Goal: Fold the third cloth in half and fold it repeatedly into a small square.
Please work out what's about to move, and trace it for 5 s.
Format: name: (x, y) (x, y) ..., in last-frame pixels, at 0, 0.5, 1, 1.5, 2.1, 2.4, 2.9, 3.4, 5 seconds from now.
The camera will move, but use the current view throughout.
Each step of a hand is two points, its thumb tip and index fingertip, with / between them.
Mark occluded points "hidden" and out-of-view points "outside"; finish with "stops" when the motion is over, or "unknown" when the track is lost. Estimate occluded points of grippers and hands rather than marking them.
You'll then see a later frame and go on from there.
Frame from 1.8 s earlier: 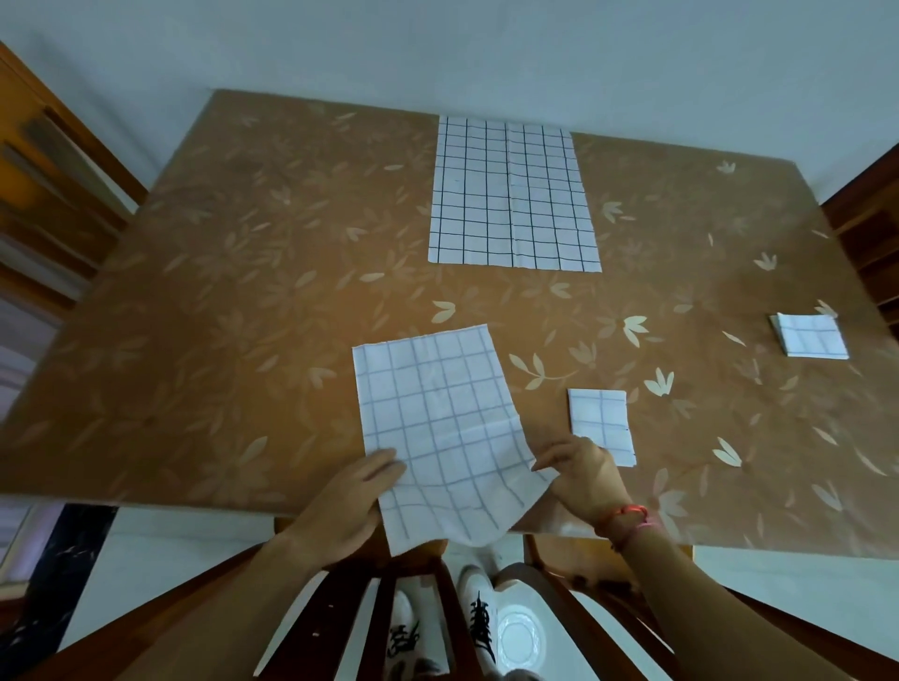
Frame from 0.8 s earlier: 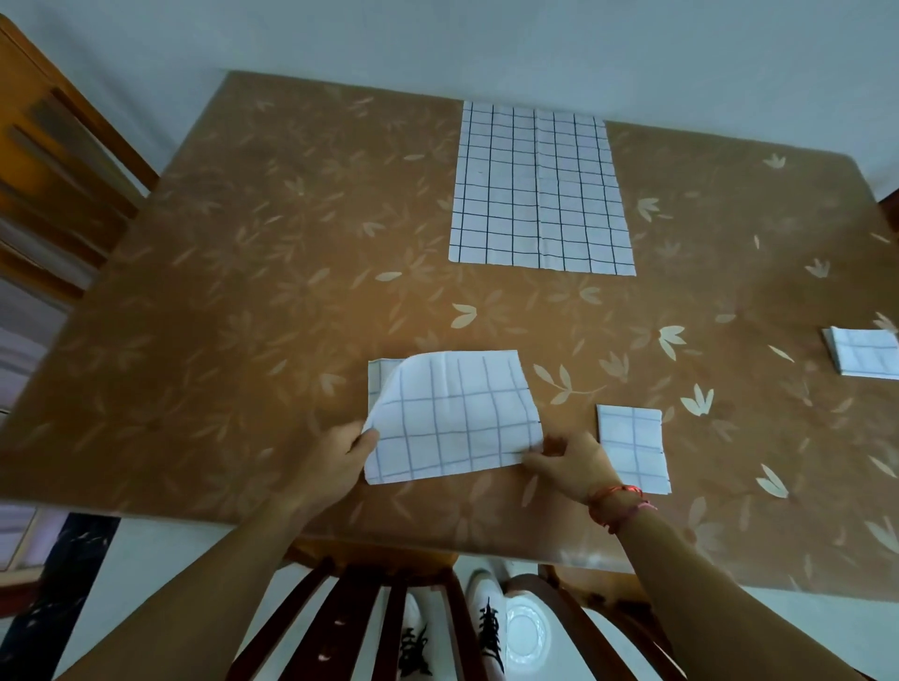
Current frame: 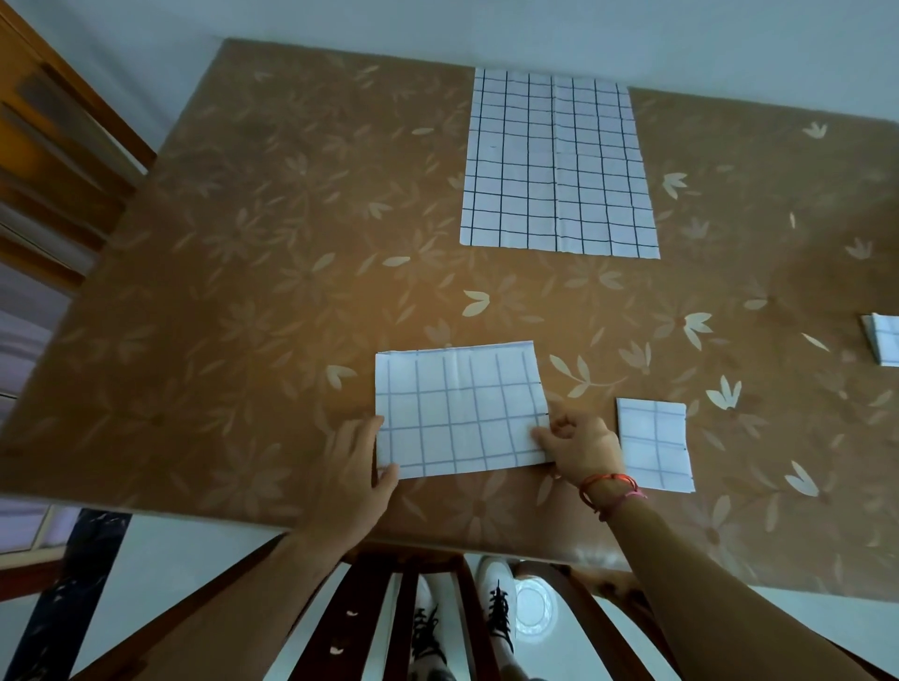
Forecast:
left hand: (393, 461)/(380, 419) (397, 463)/(386, 425) (462, 527)/(458, 473) (456, 521)/(447, 465) (450, 516)/(439, 465) (415, 526)/(404, 474) (412, 527)/(403, 474) (407, 492)/(412, 463) (407, 446)/(388, 377)
right hand: (531, 427)/(547, 433) (532, 419)/(547, 423) (515, 445)/(530, 423) (468, 506)/(479, 459) (453, 515)/(466, 463) (448, 522)/(463, 465) (520, 516)/(545, 472) (552, 447)/(561, 465) (526, 418)/(536, 413)

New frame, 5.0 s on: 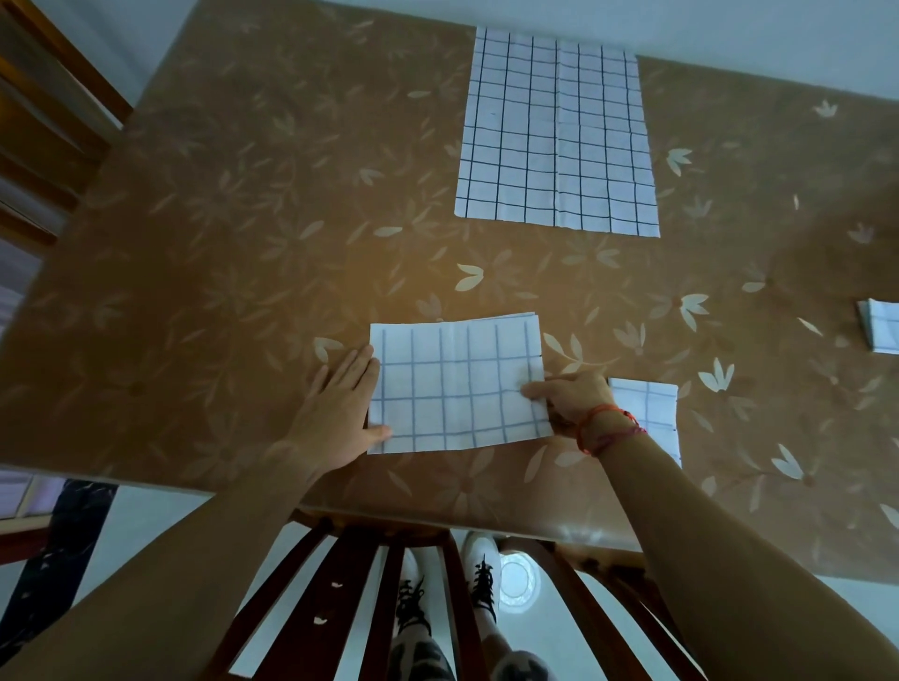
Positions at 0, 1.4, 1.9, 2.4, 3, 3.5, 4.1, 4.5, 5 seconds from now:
white checked cloth: (458, 385) (462, 449) (461, 440) (460, 431) (459, 422) stops
left hand: (395, 422)/(376, 351) (398, 495)/(420, 457) unknown
right hand: (517, 395)/(527, 390) (595, 544)/(613, 517) unknown

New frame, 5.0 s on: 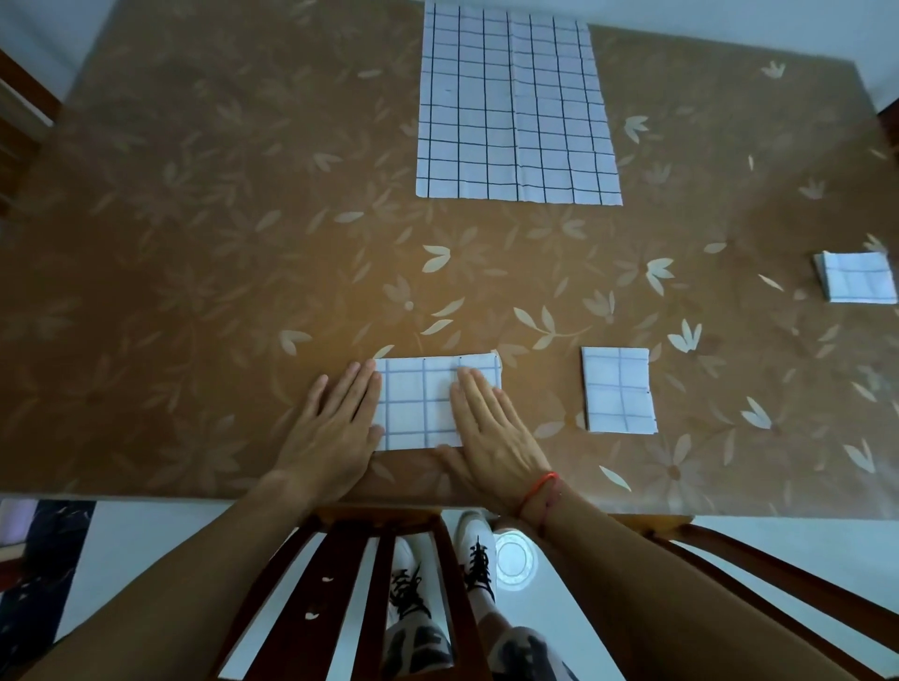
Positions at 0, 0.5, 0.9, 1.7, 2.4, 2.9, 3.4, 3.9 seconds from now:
white checked cloth: (433, 400) (437, 401) (437, 402) (435, 400) (447, 390) (453, 419) (444, 404) (441, 395)
left hand: (377, 422)/(369, 376) (378, 421)/(370, 375) (381, 419)/(374, 368) (381, 417)/(375, 364) (419, 453)/(412, 401) (407, 468)/(417, 436) (408, 434)/(410, 435) (395, 405)/(389, 381)
right hand: (438, 439)/(458, 385) (473, 406)/(483, 357) (464, 361)/(451, 348) (505, 346)/(513, 336) (490, 403)/(488, 397) (500, 458)/(481, 426) (489, 436)/(482, 422) (479, 395)/(481, 403)

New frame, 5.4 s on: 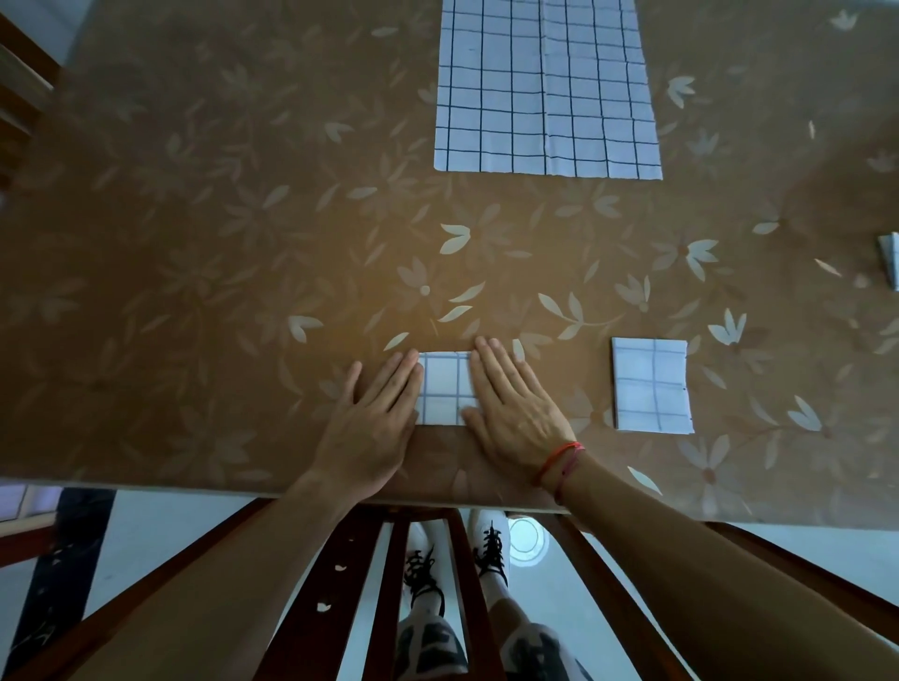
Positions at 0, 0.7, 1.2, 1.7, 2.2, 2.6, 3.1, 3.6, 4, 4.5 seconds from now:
white checked cloth: (448, 388) (455, 388) (463, 391) (430, 384) (348, 393) (286, 408) (199, 379) (186, 359) (177, 343) (178, 341)
left hand: (408, 412)/(412, 368) (413, 399)/(413, 371) (416, 381)/(438, 354) (388, 381)/(387, 329) (302, 401)/(301, 396) (230, 405)/(239, 398) (148, 376)/(148, 367) (149, 358)/(144, 351) (140, 340)/(143, 334) (136, 336)/(142, 331)
right hand: (468, 403)/(480, 356) (482, 410)/(496, 371) (484, 395)/(484, 332) (500, 373)/(503, 369) (392, 373)/(395, 392) (331, 394)/(329, 408) (234, 374)/(252, 375) (218, 355)/(229, 353) (211, 335)/(209, 337) (209, 332)/(207, 338)

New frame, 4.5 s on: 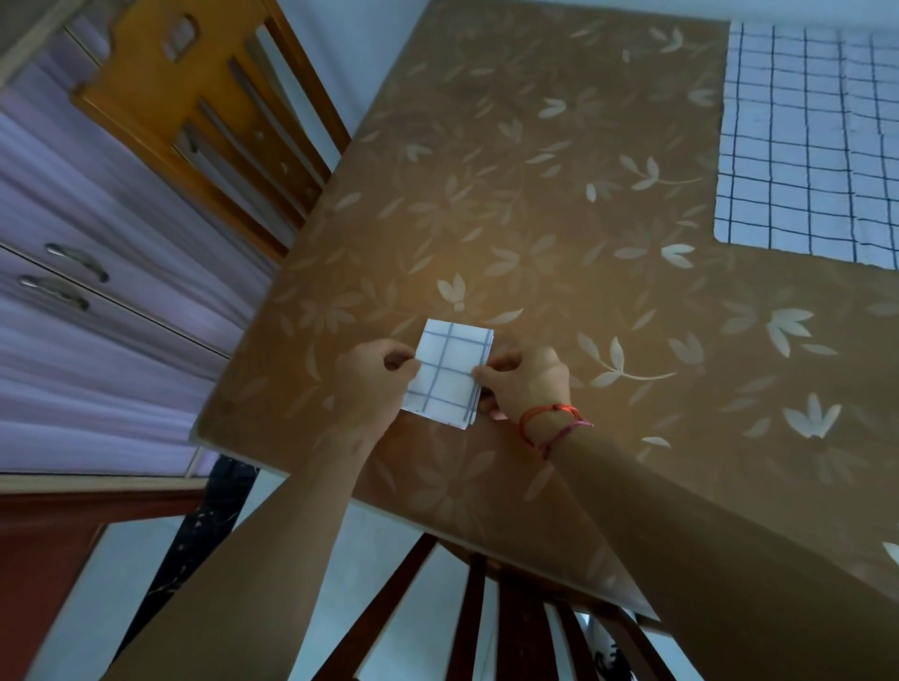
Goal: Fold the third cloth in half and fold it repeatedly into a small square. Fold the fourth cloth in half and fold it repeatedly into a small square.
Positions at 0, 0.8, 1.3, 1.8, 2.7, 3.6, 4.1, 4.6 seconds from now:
left hand: (411, 361)/(416, 356) (438, 373)/(443, 341) (434, 367)/(431, 339) (412, 431)/(409, 385) (414, 357)/(412, 351) (413, 360)/(415, 356) (403, 364)/(398, 358) (652, 399)/(625, 370)
right hand: (478, 371)/(480, 378) (445, 381)/(447, 342) (463, 396)/(483, 348) (460, 397)/(481, 344) (495, 364)/(484, 382) (494, 369)/(480, 379) (507, 377)/(497, 383) (744, 403)/(742, 356)

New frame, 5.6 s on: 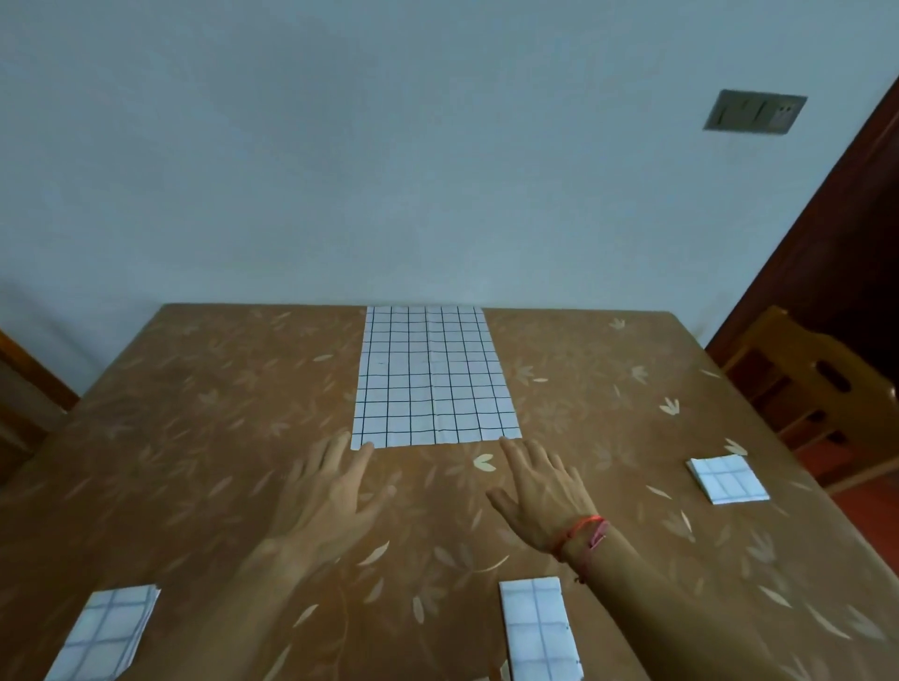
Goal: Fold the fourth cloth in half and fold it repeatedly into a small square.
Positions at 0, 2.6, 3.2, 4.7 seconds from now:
white cloth with black grid: (430, 374) (373, 467) (358, 580) (362, 611)
left hand: (394, 474)/(368, 454) (252, 562)/(256, 557) outside (244, 555)/(221, 578)
right hand: (487, 477)/(502, 429) (480, 527)/(481, 519) (493, 660)/(501, 665) (443, 525)/(452, 532)

